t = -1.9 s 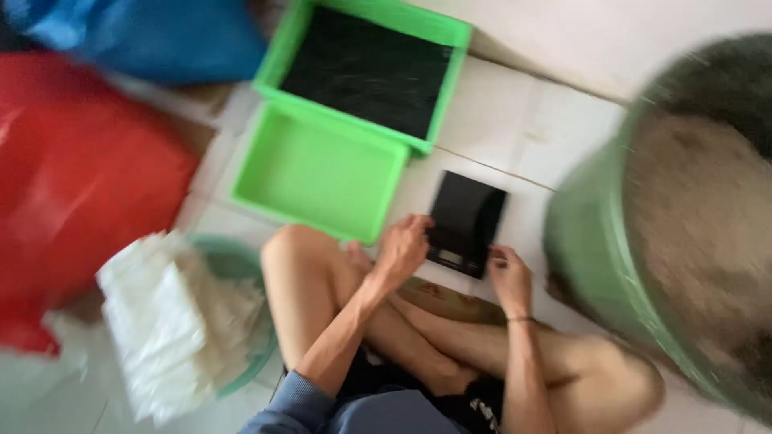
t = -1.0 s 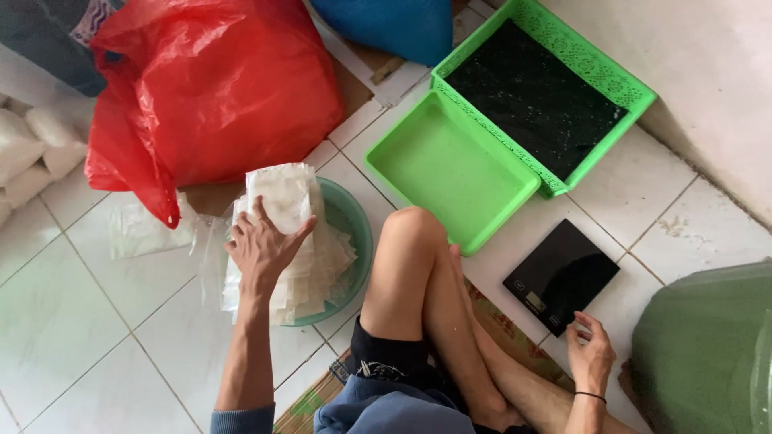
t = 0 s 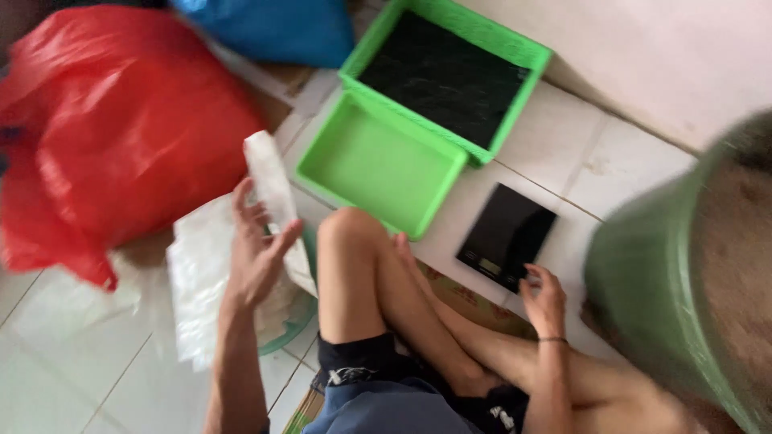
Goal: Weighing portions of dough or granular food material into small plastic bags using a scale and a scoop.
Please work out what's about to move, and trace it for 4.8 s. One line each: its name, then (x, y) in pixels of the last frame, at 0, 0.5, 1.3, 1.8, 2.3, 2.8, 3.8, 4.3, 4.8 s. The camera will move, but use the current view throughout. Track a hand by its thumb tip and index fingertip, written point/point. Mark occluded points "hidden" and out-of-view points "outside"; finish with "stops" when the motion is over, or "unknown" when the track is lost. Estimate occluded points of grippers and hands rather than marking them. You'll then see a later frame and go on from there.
small clear plastic bag: (277, 205) (495, 237) (520, 229) (539, 231) (518, 262) (516, 263) (516, 263) (506, 254) (509, 254)
left hand: (296, 221)/(244, 182) (499, 207)/(503, 232) (506, 216)/(501, 213) (502, 271)/(513, 201) (501, 300)/(528, 219) (502, 302)/(528, 223) (518, 308)/(528, 230) (519, 284)/(510, 231) (521, 290)/(511, 223)
right hand: (524, 281)/(529, 266) (523, 281)/(527, 269) (533, 272)/(530, 266) (555, 264)/(556, 259) (535, 260)/(534, 255) (531, 261)/(532, 257) (536, 260)/(542, 254) (529, 263)/(541, 250) (536, 269)/(536, 254)

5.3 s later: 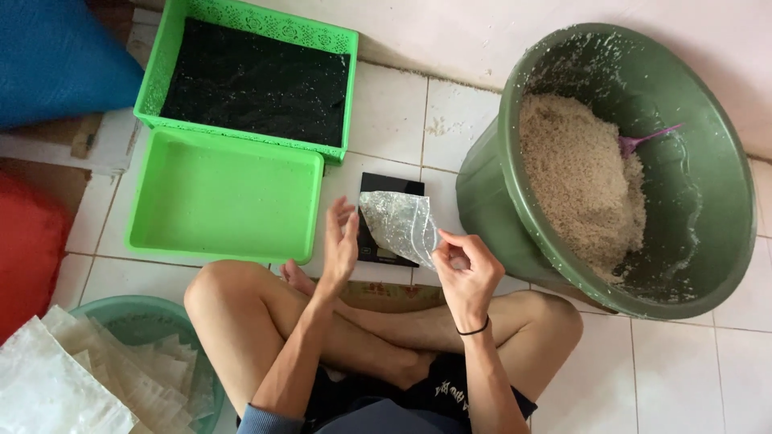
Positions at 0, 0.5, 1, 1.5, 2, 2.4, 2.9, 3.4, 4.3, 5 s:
small clear plastic bag: (399, 225) (393, 227) (397, 230) (392, 236) (394, 241) (409, 236) (419, 255) (403, 275) (586, 214) (627, 165)
left hand: (353, 216)/(342, 200) (343, 207)/(354, 214) (345, 209)/(355, 215) (340, 203)/(347, 215) (343, 206)/(356, 213) (388, 234)/(373, 199) (394, 281)/(402, 243) (406, 308)/(415, 230) (579, 261)/(583, 172) (630, 212)/(633, 121)
right hand: (446, 244)/(441, 234) (444, 247)/(441, 234) (454, 242)/(450, 230) (444, 253)/(436, 241) (449, 251)/(438, 241) (447, 241)/(430, 239) (444, 240)/(431, 250) (404, 255)/(395, 262) (619, 245)/(632, 236) (657, 169)/(674, 141)

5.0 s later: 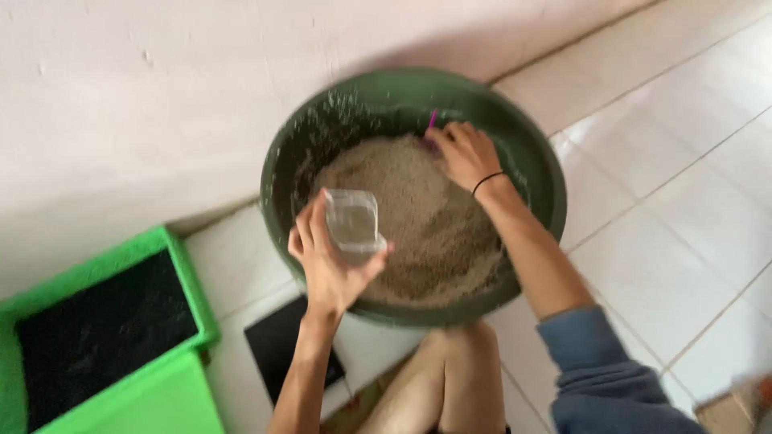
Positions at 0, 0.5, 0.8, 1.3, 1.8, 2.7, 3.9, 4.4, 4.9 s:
pink plastic scoop: (431, 130) (422, 146) (438, 145) (444, 202) (431, 241) (435, 183) (398, 209) stops
left hand: (394, 252)/(324, 194) (398, 259)/(344, 198) (398, 252)/(333, 197) (398, 253)/(335, 198) (394, 243)/(327, 195) (399, 249)/(332, 201) (401, 246)/(334, 205) stops
right hand: (440, 161)/(430, 135) (436, 142)/(432, 129) (451, 142)/(462, 138) (469, 202)/(482, 203) (446, 248)/(456, 245) (481, 191)/(476, 208) (431, 223)/(439, 218) stops

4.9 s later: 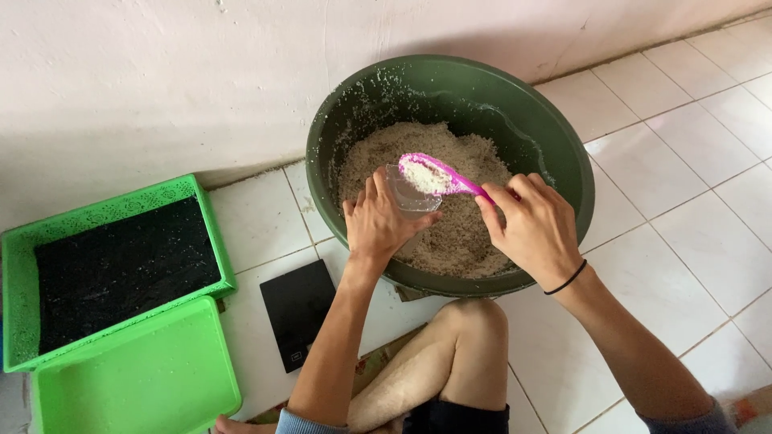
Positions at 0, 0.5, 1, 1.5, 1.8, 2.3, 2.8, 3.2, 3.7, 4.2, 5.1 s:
pink plastic scoop: (450, 180) (447, 180) (494, 181) (467, 239) (474, 214) (475, 165) (455, 178) (453, 177) (452, 180) (448, 179) (490, 175)
right hand: (479, 198)/(486, 192) (481, 203)/(483, 194) (516, 198)/(527, 202) (492, 236)/(509, 253) (504, 210)/(500, 229) (520, 176)/(506, 189) (492, 193)/(489, 205) (487, 197)/(485, 196) (484, 202)/(486, 196) (479, 206)/(483, 199) (514, 185)/(523, 188)

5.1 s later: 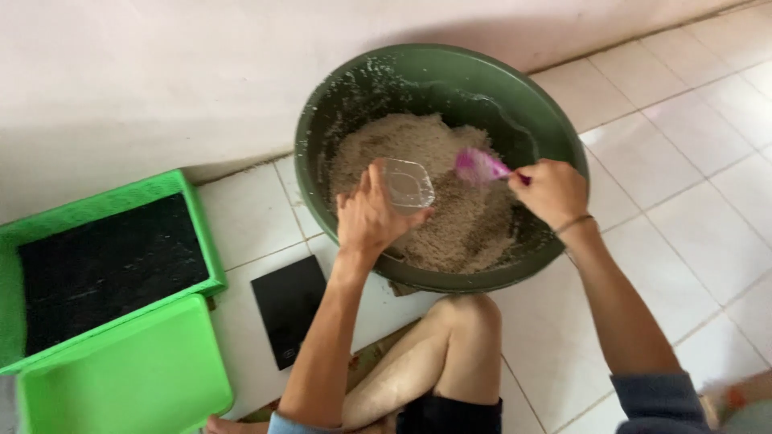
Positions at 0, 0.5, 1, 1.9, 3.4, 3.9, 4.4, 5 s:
pink plastic scoop: (485, 168) (476, 220) (476, 227) (459, 168) (442, 177) stops
right hand: (510, 178)/(518, 181) (487, 216)/(516, 229) (489, 220)/(508, 236) (495, 178)/(489, 196) (467, 198)/(479, 197) stops

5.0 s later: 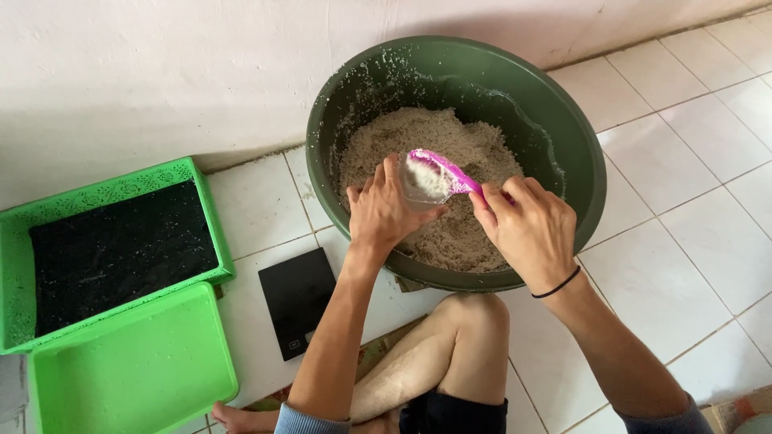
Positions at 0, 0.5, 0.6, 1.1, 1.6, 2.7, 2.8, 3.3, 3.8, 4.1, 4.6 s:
pink plastic scoop: (452, 176) (451, 174) (451, 174) (483, 160) (477, 219) (480, 153) (471, 157) (461, 168) (459, 170) stops
right hand: (477, 197)/(490, 198) (478, 194)/(488, 192) (477, 195)/(489, 193) (504, 175)/(517, 178) (491, 216)/(517, 229) (511, 168)/(509, 182) (504, 172)/(502, 185) (487, 181)/(495, 186) (486, 189)/(496, 189) (485, 194)/(496, 191) (481, 197)/(490, 193)

